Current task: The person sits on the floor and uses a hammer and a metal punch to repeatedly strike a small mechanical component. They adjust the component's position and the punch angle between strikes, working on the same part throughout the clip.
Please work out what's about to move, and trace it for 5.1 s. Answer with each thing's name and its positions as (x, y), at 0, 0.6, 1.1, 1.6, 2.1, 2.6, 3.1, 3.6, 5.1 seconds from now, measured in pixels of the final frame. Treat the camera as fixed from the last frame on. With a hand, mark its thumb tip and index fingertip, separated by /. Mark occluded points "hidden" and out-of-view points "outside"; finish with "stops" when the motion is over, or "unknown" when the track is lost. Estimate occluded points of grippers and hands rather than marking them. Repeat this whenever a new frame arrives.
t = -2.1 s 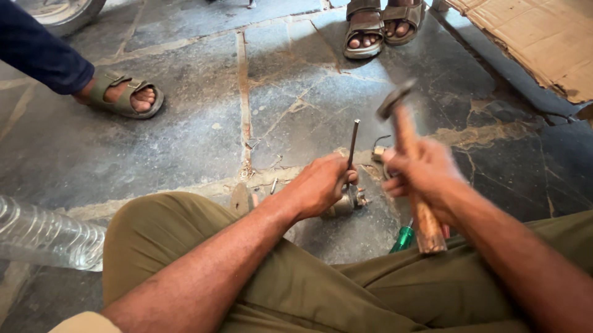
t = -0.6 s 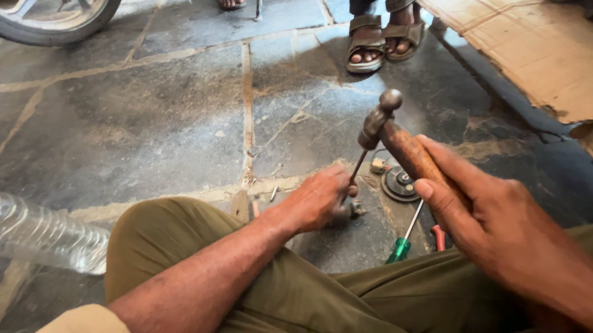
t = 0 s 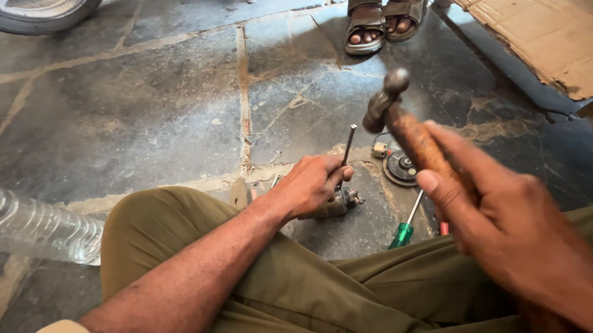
ball-peen hammer with wooden handle: (424, 153) (430, 96) (419, 144) (395, 154) (411, 143) (383, 150) (399, 142) (416, 137) (447, 123)
thin metal punch: (347, 154) (348, 161) (340, 152) (345, 161) (345, 160) (343, 171) (351, 177) (364, 168) (356, 159)
small cylindrical metal component: (334, 204) (334, 204) (334, 204) (327, 201) (328, 193) (331, 194) (326, 203) (335, 191) (337, 197)
left hand: (347, 171)/(337, 178) (346, 175)/(341, 178) (329, 172)/(333, 173) (341, 202)/(335, 187) (338, 174)/(337, 174) (340, 180)/(345, 176) (328, 217)/(338, 187) (338, 208)/(341, 175) (355, 174)/(352, 171)
right hand: (424, 179)/(433, 130) (427, 165)/(437, 116) (422, 175)/(431, 128) (375, 152)/(387, 127) (393, 139)/(407, 113) (347, 164)/(359, 134) (371, 147)/(384, 128) (385, 144)/(400, 126) (418, 119)/(423, 107)

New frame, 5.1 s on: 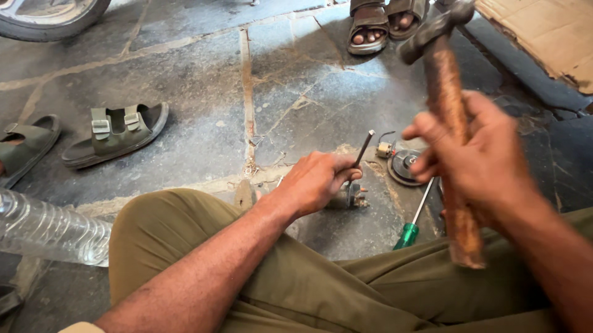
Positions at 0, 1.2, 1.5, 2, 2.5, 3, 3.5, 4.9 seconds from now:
ball-peen hammer with wooden handle: (451, 120) (444, 154) (442, 162) (438, 149) (442, 148) (445, 147) (462, 58) (395, 158)
thin metal punch: (359, 158) (362, 157) (359, 158) (359, 156) (360, 157) (356, 153) (357, 155) (345, 139)
left hand: (359, 173)/(356, 171) (358, 175)/(354, 173) (355, 172)/(355, 170) (354, 174)/(353, 171) (354, 173)/(352, 173) (351, 171)/(350, 171) (350, 175)/(348, 177) (346, 159)/(337, 167)
right hand: (422, 117)/(427, 105) (459, 153)/(464, 126) (435, 178)/(441, 139) (430, 178)/(436, 130) (439, 167)/(442, 134) (431, 165)/(435, 127) (432, 156)/(435, 119) (382, 168)/(390, 145)

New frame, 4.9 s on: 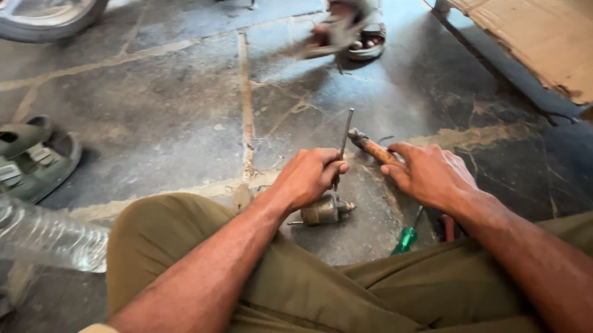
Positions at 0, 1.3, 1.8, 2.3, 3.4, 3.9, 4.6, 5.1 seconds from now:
ball-peen hammer with wooden handle: (394, 163) (398, 190) (398, 190) (398, 190) (398, 190) (398, 190) (385, 186) (418, 138)
thin metal punch: (344, 143) (400, 151) (397, 150) (391, 145) (360, 165) (360, 163) (341, 157) (340, 153)
small cylindrical metal component: (324, 211) (322, 189) (327, 183) (327, 188) (332, 188) (329, 188) (332, 193) (332, 193)
left hand: (345, 164)/(336, 171) (342, 210)/(327, 179) (334, 209)/(328, 170) (341, 205)/(319, 177) (336, 193)/(333, 175) (329, 185)/(337, 166) (344, 165)/(341, 164) (343, 167)/(339, 167)
right hand: (380, 173)/(388, 150) (412, 126)/(397, 148) (409, 125)/(393, 148) (391, 131)/(373, 147) (361, 161)/(354, 165) (361, 154)/(356, 163) (368, 191)/(367, 167) (410, 126)/(411, 122)

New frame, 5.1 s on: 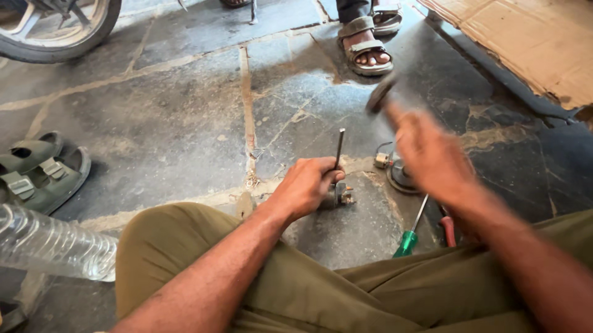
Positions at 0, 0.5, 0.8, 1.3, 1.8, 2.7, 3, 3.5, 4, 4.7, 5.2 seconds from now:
ball-peen hammer with wooden handle: (412, 143) (420, 150) (398, 169) (447, 141) (398, 164) (413, 156) (441, 112) (433, 156) (404, 182) (345, 169) (345, 169)
thin metal punch: (338, 160) (342, 162) (340, 165) (341, 164) (338, 163) (344, 162) (345, 161) (342, 162) (335, 156) (351, 163) (344, 191)
small cylindrical metal component: (333, 196) (333, 196) (333, 196) (333, 196) (333, 196) (333, 196) (333, 196) (333, 196) (333, 196) (322, 205) (323, 207)
left hand: (341, 173)/(338, 173) (342, 175)/(340, 173) (342, 176)/(341, 173) (343, 178)/(340, 175) (341, 177)/(339, 174) (340, 175)/(338, 175) (343, 172)/(337, 175) (338, 174)/(335, 175) (332, 169)/(331, 171) (316, 221)/(329, 192) (322, 231)/(329, 204)
right hand: (404, 132)/(405, 129) (406, 159)/(413, 124) (386, 174)/(394, 145) (387, 173)/(394, 138) (387, 170)/(395, 130) (398, 164)/(405, 126) (399, 149)/(399, 107) (418, 159)/(420, 125) (388, 179)/(389, 152) (353, 166)/(361, 139) (348, 196)/(341, 189)

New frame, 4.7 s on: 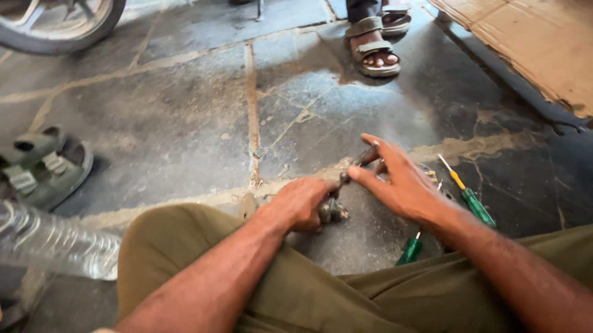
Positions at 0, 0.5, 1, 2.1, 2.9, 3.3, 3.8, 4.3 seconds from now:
thin metal punch: (356, 166) (349, 196) (375, 166) (372, 173) (367, 173) (365, 177) (364, 177) (361, 182)
small cylindrical metal component: (327, 212) (328, 214) (329, 205) (331, 207) (329, 196) (328, 195) (331, 200) (333, 201)
left hand: (319, 224)/(333, 196) (325, 236)/(332, 208) (329, 227)/(331, 184) (330, 224)/(333, 189) (332, 211)/(328, 187) (331, 213)/(327, 173) (333, 211)/(325, 186) (333, 219)/(332, 189)
right hand: (359, 170)/(367, 143) (353, 201)/(346, 194) (380, 168)/(373, 164) (377, 162)/(368, 164) (370, 168)/(360, 174) (366, 174)/(357, 174) (367, 173)/(357, 176) (363, 176)/(355, 181)

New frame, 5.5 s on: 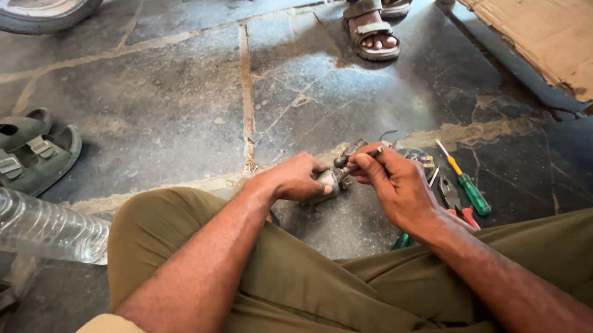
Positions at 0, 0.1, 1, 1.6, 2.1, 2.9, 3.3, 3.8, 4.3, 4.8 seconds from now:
ball-peen hammer with wooden handle: (347, 157) (347, 157) (347, 157) (347, 157) (347, 157) hidden hidden (385, 183) (473, 119) (474, 131)
thin metal punch: (360, 165) (359, 164) (356, 162) (360, 161) (358, 162) (356, 143) (354, 144) (342, 136) (347, 141) (349, 143)
small cylindrical metal component: (327, 183) (328, 183) (326, 185) (327, 185) (325, 184) (331, 180) stops
left hand: (330, 192)/(332, 176) (326, 200)/(325, 185) (329, 201)/(335, 171) (328, 194)/(328, 173) (329, 186)/(336, 161) (329, 176)/(334, 159) (344, 160)/(344, 158) (342, 153)/(336, 155) (342, 156)/(341, 157) (343, 158)/(342, 158)
right hand: (363, 160)/(354, 161) (361, 161)/(351, 162) (359, 159)/(348, 162) (363, 155)/(354, 163) (359, 159)/(350, 163) (358, 139)/(351, 145) (356, 140)/(353, 139) (375, 193)/(379, 166) (451, 76)/(453, 57) (422, 120)/(434, 72)

